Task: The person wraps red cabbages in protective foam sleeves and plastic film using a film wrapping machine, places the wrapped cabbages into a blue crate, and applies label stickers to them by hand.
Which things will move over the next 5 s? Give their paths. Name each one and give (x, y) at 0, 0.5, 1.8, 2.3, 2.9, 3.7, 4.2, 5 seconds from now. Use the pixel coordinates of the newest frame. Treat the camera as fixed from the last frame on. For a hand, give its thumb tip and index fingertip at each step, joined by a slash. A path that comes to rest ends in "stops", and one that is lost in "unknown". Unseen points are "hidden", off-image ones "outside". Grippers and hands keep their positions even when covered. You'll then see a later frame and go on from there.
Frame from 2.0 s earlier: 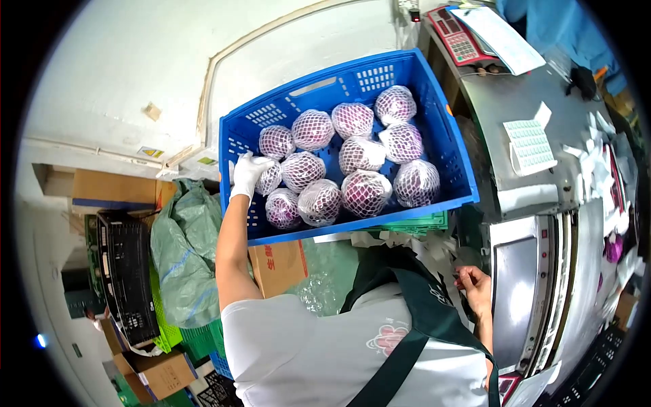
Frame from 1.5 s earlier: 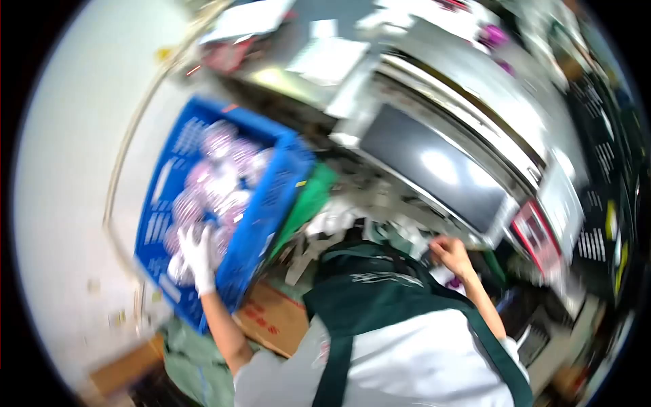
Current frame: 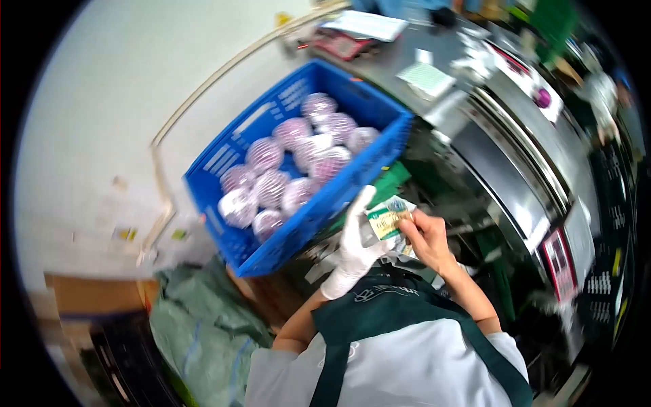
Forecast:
strip of label stickers on backing paper: (380, 224) (298, 256) (266, 267) (285, 221) (304, 174) (290, 209) (291, 191) (296, 232)
green and white label sticker: (384, 221) (296, 240) (309, 94) (314, 107) stops
green and white label sticker: hidden hidden (251, 265) (277, 216) (302, 168) (285, 128) stops
green and white label sticker: hidden hidden hidden hidden hidden (272, 189) (273, 173) (275, 223)
left hand: (388, 233)/(364, 194) (292, 244)/(291, 253) (267, 267)/(261, 269) (293, 220)/(284, 220) (314, 172)/(292, 162) (297, 212)/(291, 214) (301, 195)/(277, 194) (286, 223)/(278, 219)
right hand: (401, 221)/(406, 230) (298, 248)/(297, 226) (308, 91)/(307, 79) (312, 105)/(307, 94) (310, 167)/(306, 165) (280, 128)/(277, 113) (292, 169)/(285, 170) (286, 215)/(283, 210)

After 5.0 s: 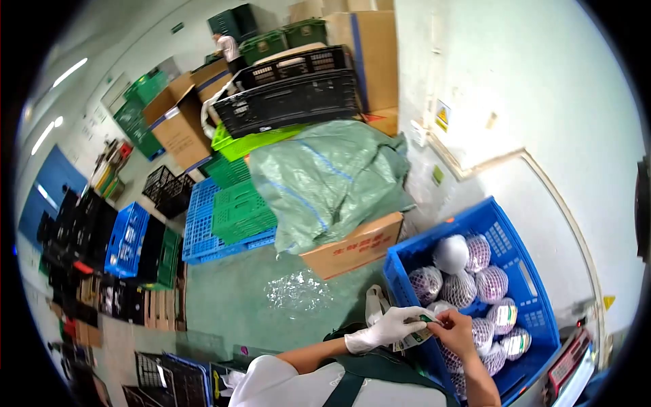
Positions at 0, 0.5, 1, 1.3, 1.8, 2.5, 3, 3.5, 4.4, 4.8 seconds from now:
strip of label stickers on backing paper: (412, 330) (423, 311) (411, 303) (429, 313) (420, 324) (407, 296) (421, 297) (408, 312) (391, 277) (400, 285)
green and white label sticker: (426, 322) (509, 260) (495, 286) stops
green and white label sticker: hidden hidden (420, 294) (439, 305) (435, 311) (479, 253) stops
green and white label sticker: hidden hidden hidden hidden hidden (413, 284) (430, 285) (422, 297) (452, 247) (448, 245)
green and white label sticker: hidden hidden hidden hidden hidden (401, 320) (405, 319) (403, 299) (397, 262) (409, 276)
left hand: (423, 323)/(429, 315) (417, 322)/(414, 314) (406, 314)/(405, 308) (420, 323)/(421, 314) (423, 314)/(425, 308) (400, 311)/(406, 298) (409, 309)/(416, 294) (416, 298)/(410, 300) (382, 291)/(385, 281) (385, 299)/(388, 290)
right hand: (430, 323)/(435, 320) (514, 263)/(520, 264) (495, 283)/(510, 275) (483, 291)/(502, 273) (441, 323)/(443, 320) (485, 251)/(495, 235) (461, 270)/(464, 253) (424, 308)/(432, 317) (459, 240)/(477, 234) (441, 249)/(448, 239)

